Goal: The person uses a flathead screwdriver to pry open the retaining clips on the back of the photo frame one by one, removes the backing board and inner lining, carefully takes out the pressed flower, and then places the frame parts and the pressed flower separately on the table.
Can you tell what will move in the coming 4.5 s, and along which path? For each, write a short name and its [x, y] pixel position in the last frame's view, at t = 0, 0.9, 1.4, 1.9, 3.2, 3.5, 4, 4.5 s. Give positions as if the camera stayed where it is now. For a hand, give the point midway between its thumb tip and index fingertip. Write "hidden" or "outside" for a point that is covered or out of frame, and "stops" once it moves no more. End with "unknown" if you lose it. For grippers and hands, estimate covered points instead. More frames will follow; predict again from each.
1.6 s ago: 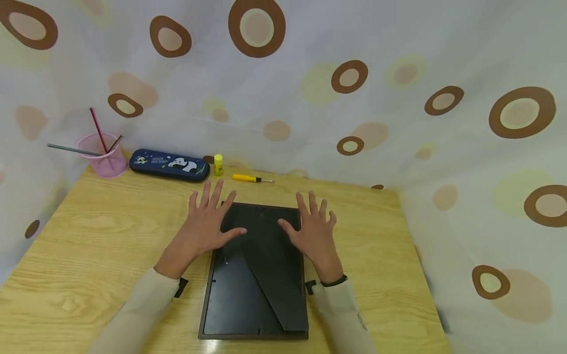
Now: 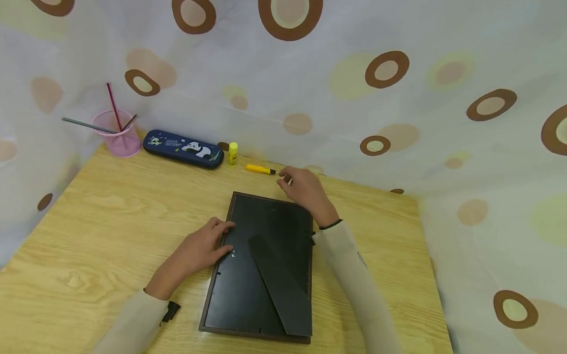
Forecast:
yellow flathead screwdriver: [264, 170] [264, 170] [264, 170] [257, 169] [275, 169] [280, 179] [277, 194] [264, 210]
left hand: [243, 234] [234, 264] [233, 270] [232, 271] [234, 264] [236, 260] [237, 263] [236, 266]
right hand: [284, 180] [267, 163] [261, 165] [262, 170] [278, 168] [282, 172] [281, 183] [279, 205]

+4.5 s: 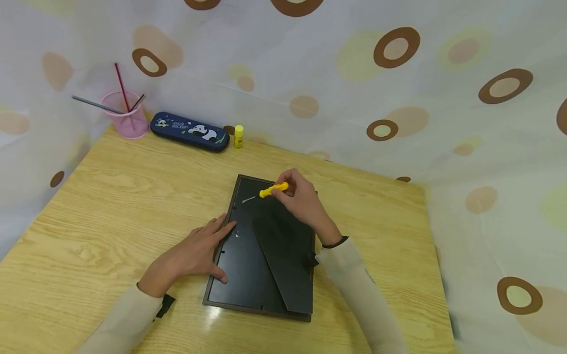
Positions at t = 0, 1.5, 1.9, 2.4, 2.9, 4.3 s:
yellow flathead screwdriver: [268, 192] [261, 210] [261, 210] [256, 201] [246, 191] [234, 191]
left hand: [240, 248] [231, 266] unknown
right hand: [283, 189] [273, 212] [272, 212] [266, 202] [253, 191] [238, 191]

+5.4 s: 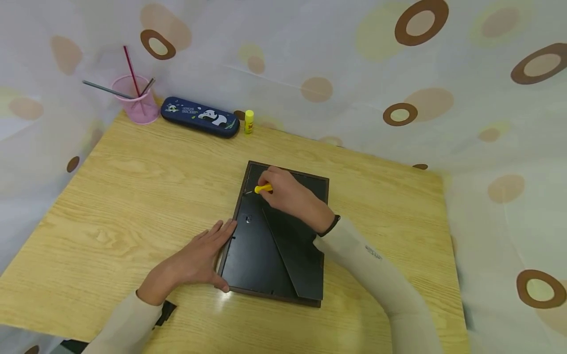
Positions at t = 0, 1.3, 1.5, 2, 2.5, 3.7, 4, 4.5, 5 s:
yellow flathead screwdriver: [260, 190] [276, 235] [265, 237] [258, 236] stops
right hand: [267, 191] [284, 237] [274, 238] [268, 237] stops

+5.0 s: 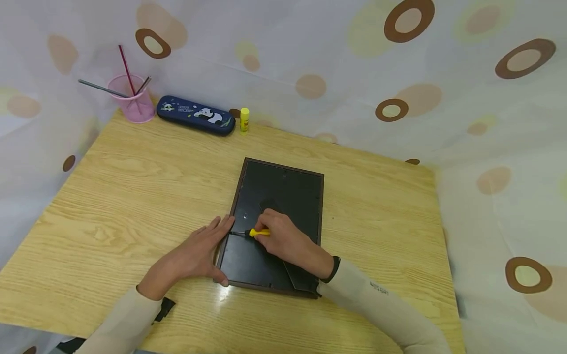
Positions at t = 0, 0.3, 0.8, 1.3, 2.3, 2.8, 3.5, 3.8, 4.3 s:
yellow flathead screwdriver: [253, 233] [251, 232] [243, 228] [236, 226] [218, 220] [209, 224] [232, 223] [243, 228] [243, 227]
right hand: [263, 234] [259, 233] [248, 229] [239, 226] [224, 221] [217, 223] [236, 226] [248, 228] [250, 227]

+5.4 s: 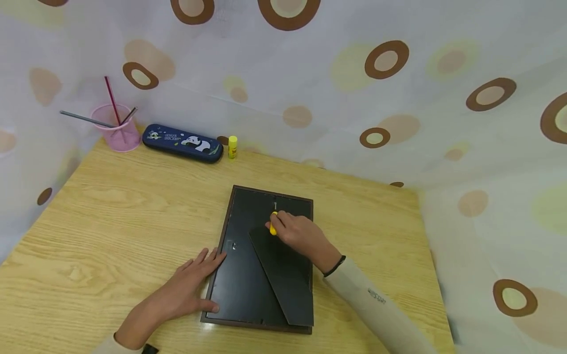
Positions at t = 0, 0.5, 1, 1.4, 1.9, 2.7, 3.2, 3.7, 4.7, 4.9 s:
yellow flathead screwdriver: [274, 218] [273, 215] [271, 213] [270, 211] [271, 212] [270, 211] [274, 210] [277, 206] [281, 192] [282, 189]
right hand: [280, 220] [278, 216] [277, 215] [277, 213] [275, 213] [275, 212] [278, 208] [279, 205] [283, 195] [284, 192]

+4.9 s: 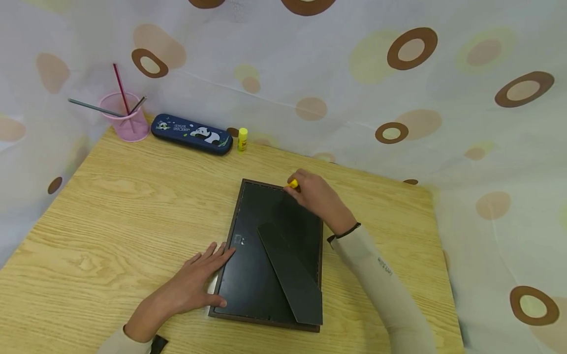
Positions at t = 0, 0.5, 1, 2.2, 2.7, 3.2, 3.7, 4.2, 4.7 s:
yellow flathead screwdriver: [292, 185] [293, 178] [294, 174] [292, 177] [291, 188] [293, 193] [295, 200] [305, 184] [314, 182]
right hand: [294, 188] [295, 182] [295, 178] [294, 182] [292, 191] [295, 196] [297, 201] [305, 183] [315, 180]

